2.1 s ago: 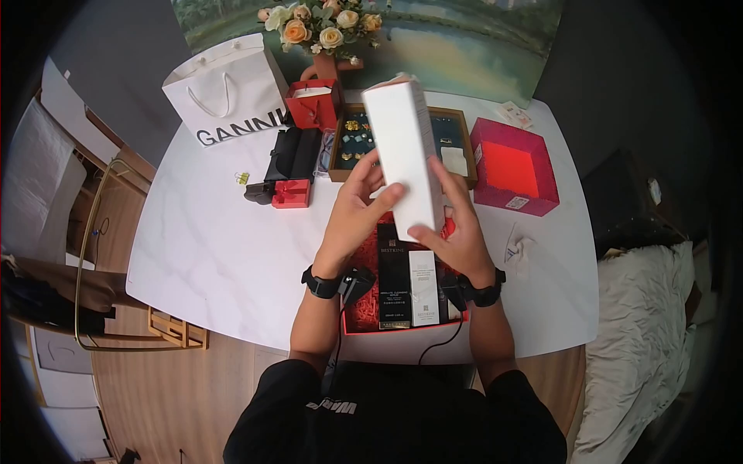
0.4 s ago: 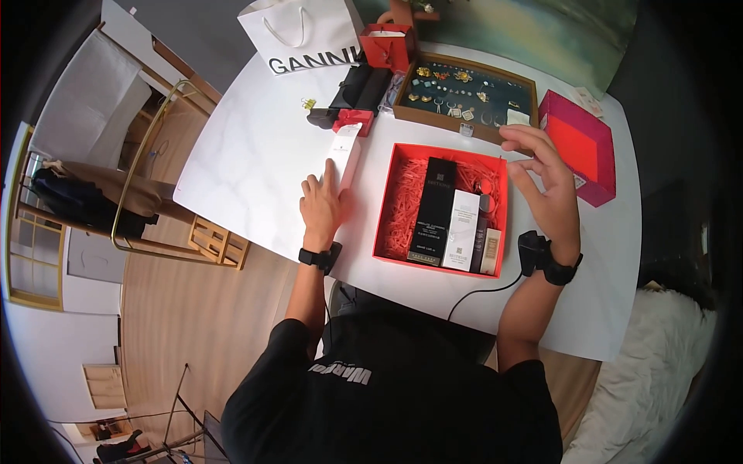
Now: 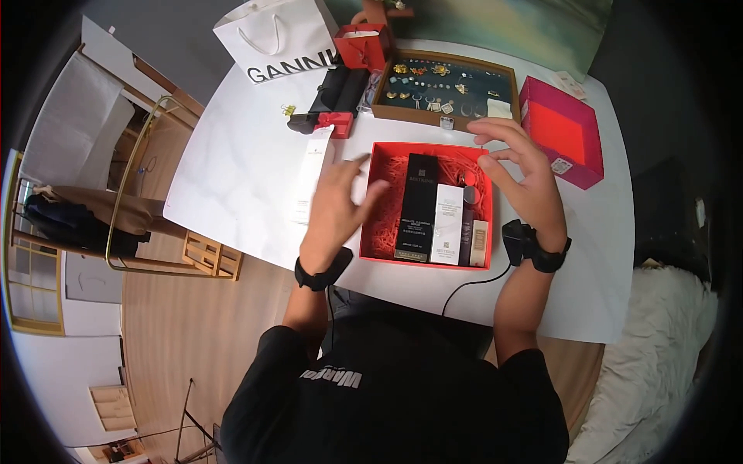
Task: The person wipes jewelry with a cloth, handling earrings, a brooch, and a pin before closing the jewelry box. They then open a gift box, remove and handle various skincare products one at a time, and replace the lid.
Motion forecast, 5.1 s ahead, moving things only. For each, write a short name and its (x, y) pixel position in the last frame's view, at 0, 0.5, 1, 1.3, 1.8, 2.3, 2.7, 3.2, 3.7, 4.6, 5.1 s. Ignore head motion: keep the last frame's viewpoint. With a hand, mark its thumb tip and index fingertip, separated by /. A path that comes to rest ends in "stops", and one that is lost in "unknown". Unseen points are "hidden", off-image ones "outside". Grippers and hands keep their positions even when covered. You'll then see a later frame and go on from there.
tall black skincare carton: (417, 208) (414, 206) (422, 158) (439, 137) (443, 121) (443, 116) (440, 119) (443, 119) (434, 126) (291, 159) (285, 187)
left hand: (384, 188)/(365, 153) (430, 167)/(416, 147) (423, 107)/(416, 83) (421, 119)/(417, 88) (415, 111)/(416, 85) (416, 115)/(415, 82) (412, 110)/(409, 76) (412, 111)/(411, 74) (410, 116)/(413, 82) (307, 150)/(295, 138) (443, 209)/(444, 179)
right hand: (482, 161)/(474, 130) (455, 156)/(447, 144) (441, 173)/(443, 121) (451, 140)/(452, 107) (449, 133)/(452, 100) (448, 134)/(460, 96) (447, 148)/(455, 102) (446, 147)/(454, 101) (454, 145)/(442, 118) (455, 172)/(443, 154) (465, 161)/(456, 148)

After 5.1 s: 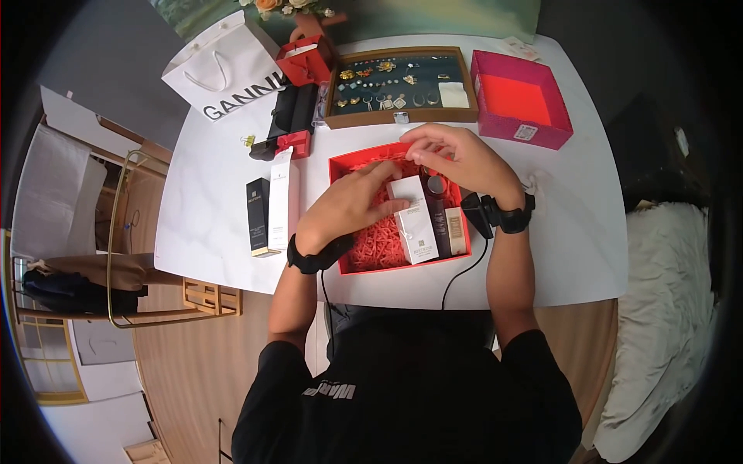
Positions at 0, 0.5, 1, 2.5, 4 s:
short white skincare carton: (413, 219) (372, 127) (371, 127) (230, 227) (246, 240)
slim dark brown carton: (440, 227) (440, 227) (440, 227) (440, 227) (422, 201)
left hand: (407, 207)/(402, 176) (346, 116)/(339, 92) (342, 115)/(341, 94) (223, 205)/(212, 204) (413, 190)/(415, 166)
right hand: (416, 154)/(406, 143) (394, 161)/(385, 132) (399, 148)/(389, 135) (399, 153)/(387, 135) (428, 143)/(415, 124)

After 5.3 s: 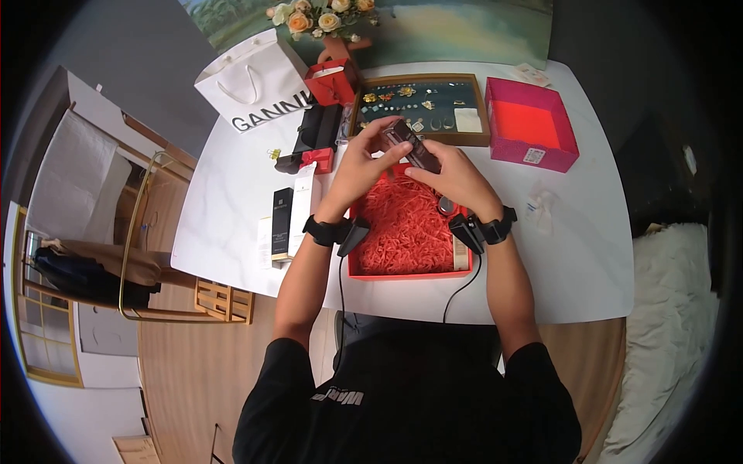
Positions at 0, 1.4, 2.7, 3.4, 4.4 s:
slim dark brown carton: (412, 146) hidden (265, 243) stops
small beige carton: (460, 251) (460, 251) (410, 178) (408, 152) (245, 233)
left hand: (407, 150)/(403, 120) (320, 193)/(314, 171) (411, 168)/(410, 153) (395, 148)/(391, 128) (245, 221)/(244, 216)
right hand: (408, 174)/(416, 155) (435, 175)/(426, 153) (434, 161)/(422, 153) (408, 172)/(407, 158) (434, 166)/(424, 155)

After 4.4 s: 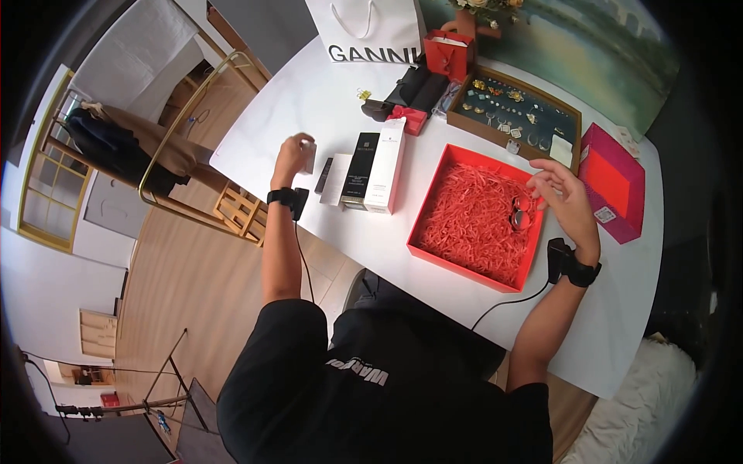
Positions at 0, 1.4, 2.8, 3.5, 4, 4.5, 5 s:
small beige carton: (308, 158) (317, 176) stops
smaller blue jar with silver lid: (521, 203) hidden (501, 199) (503, 182) (504, 167) (509, 141) (504, 137)
larger blue jar with silver lid: (519, 220) (519, 220) (519, 220) (514, 222) (518, 182) (528, 149) (522, 142)
left hand: (313, 146)/(312, 140) (516, 225)/(518, 217) (491, 196)/(506, 190) (504, 222)/(520, 215) (498, 187)/(513, 168) (509, 160)/(527, 136) (508, 155)/(521, 132)
right hand: (538, 181)/(531, 165) (544, 180)/(541, 169) (547, 180)/(543, 168) (545, 182)/(543, 168) (534, 182)/(531, 170) (518, 163)/(526, 142) (517, 159)/(531, 131)

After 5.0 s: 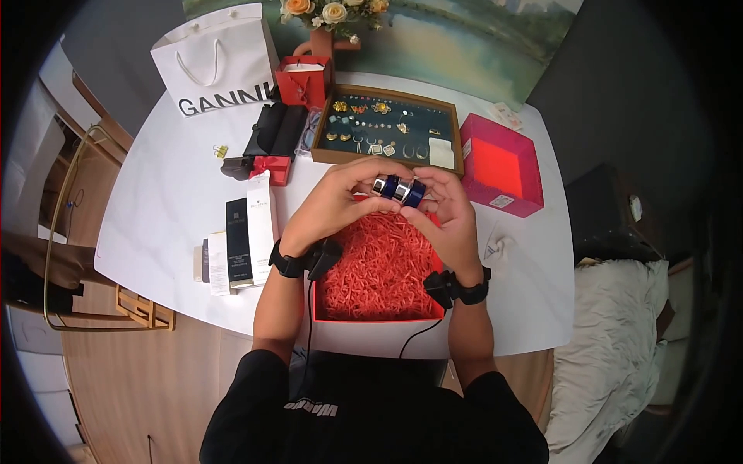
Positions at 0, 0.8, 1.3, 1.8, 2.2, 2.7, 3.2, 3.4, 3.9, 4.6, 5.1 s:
smaller blue jar with silver lid: (385, 186) (382, 183) (383, 184) (377, 178) (398, 186) (397, 191) (394, 186) (394, 186) (390, 189) (364, 184) (175, 253)
larger blue jar with silver lid: (410, 193) (408, 188) (410, 189) (430, 179) (427, 196) (427, 199) (426, 198) (427, 197) (431, 198) (414, 202) (410, 204)
left hand: (394, 206)/(405, 176) (391, 207)/(400, 173) (394, 208)/(401, 172) (388, 199)/(392, 160) (388, 203)/(404, 172) (386, 206)/(400, 176) (384, 206)/(402, 176) (384, 202)/(400, 171) (382, 205)/(397, 183) (372, 201)/(376, 180) (181, 251)/(175, 239)
right hand: (406, 206)/(416, 170) (406, 214)/(414, 175) (410, 212)/(417, 173) (433, 199)/(446, 165) (413, 218)/(429, 170) (413, 225)/(421, 182) (412, 217)/(425, 176) (412, 216)/(425, 176) (413, 216)/(430, 177) (404, 217)/(407, 183) (413, 207)/(406, 178)

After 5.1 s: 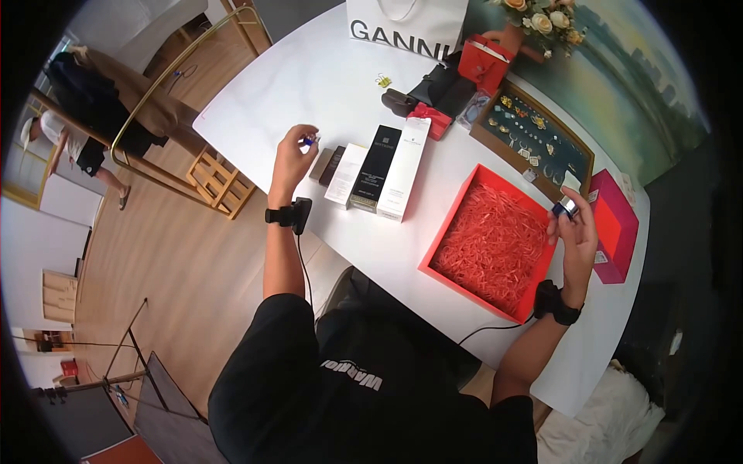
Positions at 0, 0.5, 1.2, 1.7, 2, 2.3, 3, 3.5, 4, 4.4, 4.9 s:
tall white skincare carton: (404, 169) (404, 169) (404, 169) (404, 169) (404, 169) (404, 169) (404, 169) (414, 165) (470, 223) (474, 243) (467, 236)
smaller blue jar with silver lid: (308, 142) (299, 165) stops
larger blue jar with silver lid: (565, 209) (533, 225) (477, 246) (299, 192) (300, 188) (302, 185) stops
left hand: (315, 143)/(315, 129) (300, 173)/(297, 157) (474, 261)/(475, 233) (304, 196)/(295, 185) (306, 189)/(295, 181) (305, 189)/(293, 184) (418, 222)/(414, 201) (407, 209)/(403, 186) (420, 264)/(428, 228) (440, 291)/(451, 263) (454, 272)/(457, 246)
right hand: (561, 214)/(564, 189) (527, 240)/(534, 206) (479, 262)/(483, 224) (504, 267)/(507, 234) (509, 268)/(512, 237) (516, 265)/(520, 236) (536, 266)/(539, 238) (537, 265)/(541, 236) (547, 241)/(566, 197) (522, 246)/(530, 208) (513, 241)/(520, 207)

